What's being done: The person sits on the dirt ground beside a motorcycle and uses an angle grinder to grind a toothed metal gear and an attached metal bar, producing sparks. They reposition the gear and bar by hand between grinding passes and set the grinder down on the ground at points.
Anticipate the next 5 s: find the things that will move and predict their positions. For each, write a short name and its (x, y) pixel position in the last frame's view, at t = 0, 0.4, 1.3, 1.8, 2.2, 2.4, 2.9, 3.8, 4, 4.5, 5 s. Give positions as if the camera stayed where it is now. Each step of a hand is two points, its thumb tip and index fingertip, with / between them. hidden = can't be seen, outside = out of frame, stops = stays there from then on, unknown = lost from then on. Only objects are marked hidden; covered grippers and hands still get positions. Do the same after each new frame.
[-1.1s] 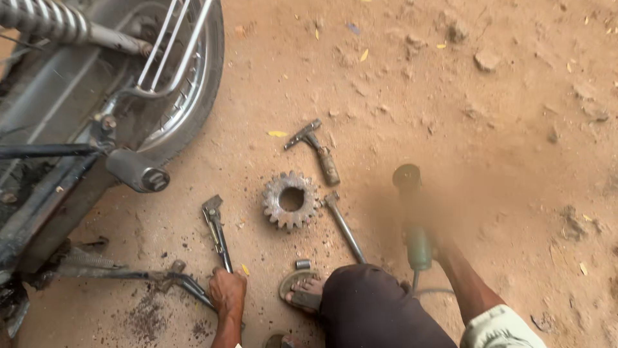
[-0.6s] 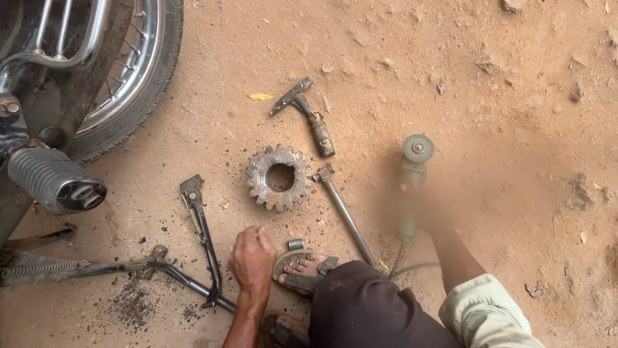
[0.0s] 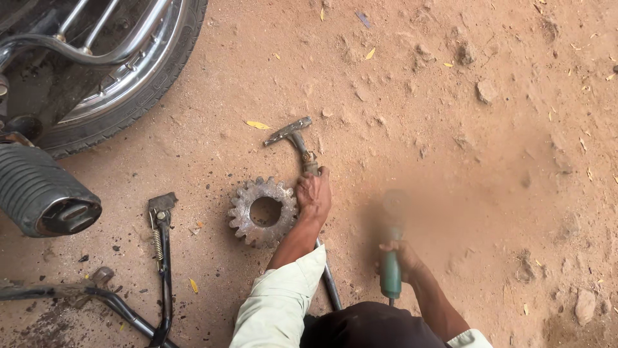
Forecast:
green angle grinder: (392, 246) (391, 248) (384, 245) (358, 247) (344, 238) (331, 240) (320, 243) (319, 238) (317, 238) (317, 236) (315, 229)
footpeg with T-shaped metal bar: (305, 155) (267, 133) (231, 236) (233, 232) (247, 232) (248, 233) (257, 233) stops
left hand: (317, 180)/(319, 159) (225, 154)/(236, 135) (224, 271)/(211, 254) (223, 267)/(211, 237) (241, 263)/(224, 237) (249, 259)/(231, 252) (260, 256)/(240, 249) stops
right hand: (372, 238)/(371, 242) (375, 242)/(375, 240) (390, 260)/(391, 252) (349, 257)/(352, 240) (332, 265)/(337, 244) (327, 270)/(333, 246) (317, 270)/(316, 239) (317, 268)/(320, 237) (314, 267)/(314, 232) (314, 265)/(314, 232) (315, 261)/(313, 227)

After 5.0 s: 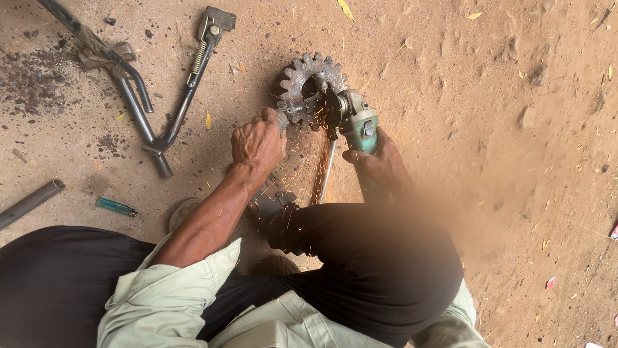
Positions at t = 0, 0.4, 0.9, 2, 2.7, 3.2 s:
green angle grinder: (360, 132) (359, 131) (377, 134) (363, 129) (360, 125) (363, 120)
left hand: (284, 131)/(266, 115) (284, 132)/(266, 109) (282, 131)/(266, 115) (282, 130)/(265, 111) (281, 129)/(264, 111) (277, 141)/(270, 106)
right hand: (346, 158)/(355, 131) (348, 158)/(355, 136) (361, 158)/(369, 144) (355, 150)/(373, 127) (348, 153)/(357, 129) (350, 159)/(348, 142)

